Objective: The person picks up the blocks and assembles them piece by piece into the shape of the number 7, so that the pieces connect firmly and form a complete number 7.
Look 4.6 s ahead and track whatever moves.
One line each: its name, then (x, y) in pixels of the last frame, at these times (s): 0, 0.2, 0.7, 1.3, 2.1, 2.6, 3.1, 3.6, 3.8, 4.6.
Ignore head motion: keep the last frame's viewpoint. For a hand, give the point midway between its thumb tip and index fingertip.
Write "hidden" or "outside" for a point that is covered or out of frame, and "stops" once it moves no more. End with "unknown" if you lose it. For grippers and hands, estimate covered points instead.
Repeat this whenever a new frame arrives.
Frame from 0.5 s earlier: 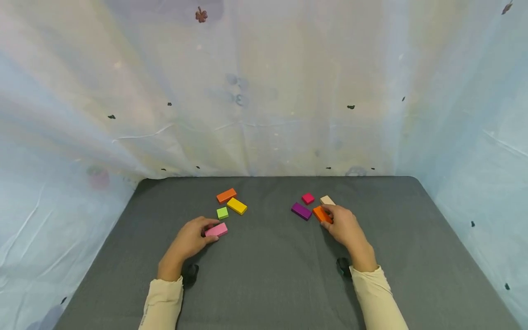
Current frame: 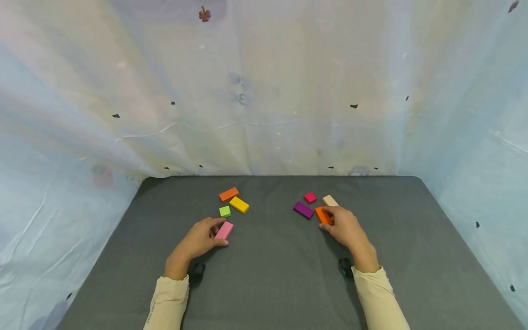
pink rectangular block: (224, 232) (224, 234) (224, 235) (229, 235) (256, 242) (266, 244) (268, 247) (268, 248) (266, 250) (268, 254)
left hand: (223, 233) (224, 235) (223, 236) (229, 234) (255, 243) (265, 245) (266, 248) (268, 250) (266, 252) (268, 257)

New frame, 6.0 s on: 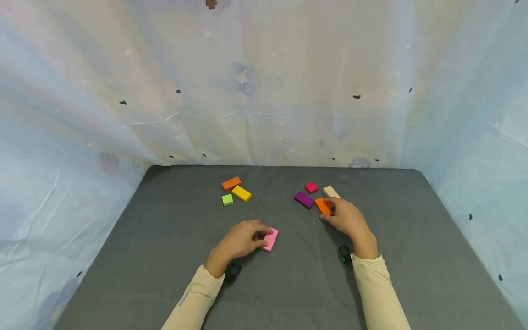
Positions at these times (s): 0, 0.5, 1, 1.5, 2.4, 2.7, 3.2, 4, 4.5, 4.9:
orange rectangular block: (323, 207) (324, 211) (326, 210) (329, 205) (313, 207) (307, 210) (299, 212) (276, 222) stops
right hand: (320, 210) (322, 211) (322, 211) (325, 205) (308, 208) (304, 210) (296, 212) (274, 221) stops

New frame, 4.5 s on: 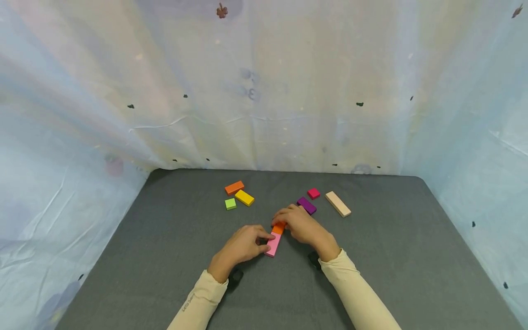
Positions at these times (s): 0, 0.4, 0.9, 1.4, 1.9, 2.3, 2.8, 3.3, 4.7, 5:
purple rectangular block: (307, 205) (307, 205) (307, 205) (307, 205) (307, 205) (307, 205) (306, 204) (308, 206) (312, 195) (310, 197)
right hand: (276, 227) (276, 227) (276, 227) (292, 213) (305, 204) (304, 201) (301, 205) (301, 206) (308, 196) (307, 196)

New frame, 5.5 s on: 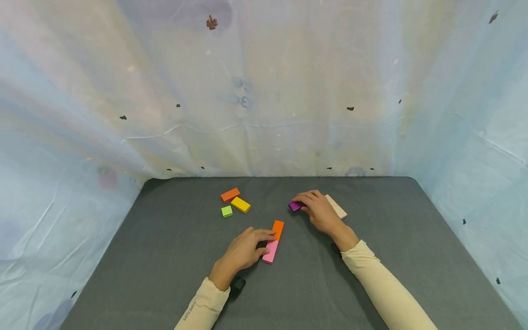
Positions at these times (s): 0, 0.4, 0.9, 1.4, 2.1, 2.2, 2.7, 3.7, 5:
purple rectangular block: (297, 205) (294, 207) (286, 212) (282, 215) (281, 215) (281, 215) (281, 216) (280, 218) (281, 221)
right hand: (294, 205) (292, 206) (284, 211) (280, 213) (279, 215) (279, 215) (278, 215) (277, 218) (278, 220)

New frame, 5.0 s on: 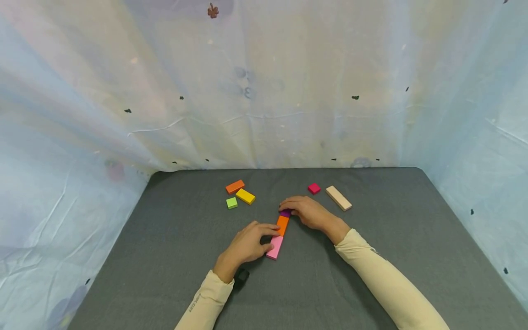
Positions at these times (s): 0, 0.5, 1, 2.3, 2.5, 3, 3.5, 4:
right hand: (283, 212) (283, 212) (283, 212) (282, 212) (282, 212) (302, 204) (332, 195) (333, 197)

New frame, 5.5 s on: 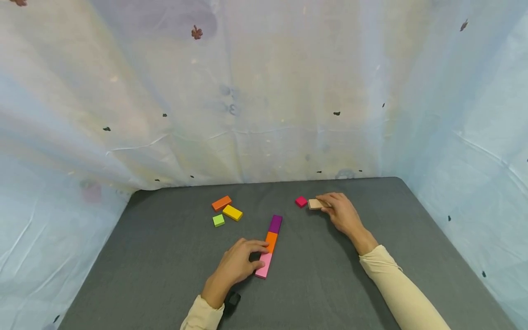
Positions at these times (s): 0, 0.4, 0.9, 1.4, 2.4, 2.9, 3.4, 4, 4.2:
long natural wood block: (318, 204) (310, 201) (297, 204) (289, 205) (283, 207) (281, 208) stops
right hand: (317, 204) (308, 202) (295, 203) (288, 203) (281, 204) (279, 205) (277, 205) (277, 208) (276, 210)

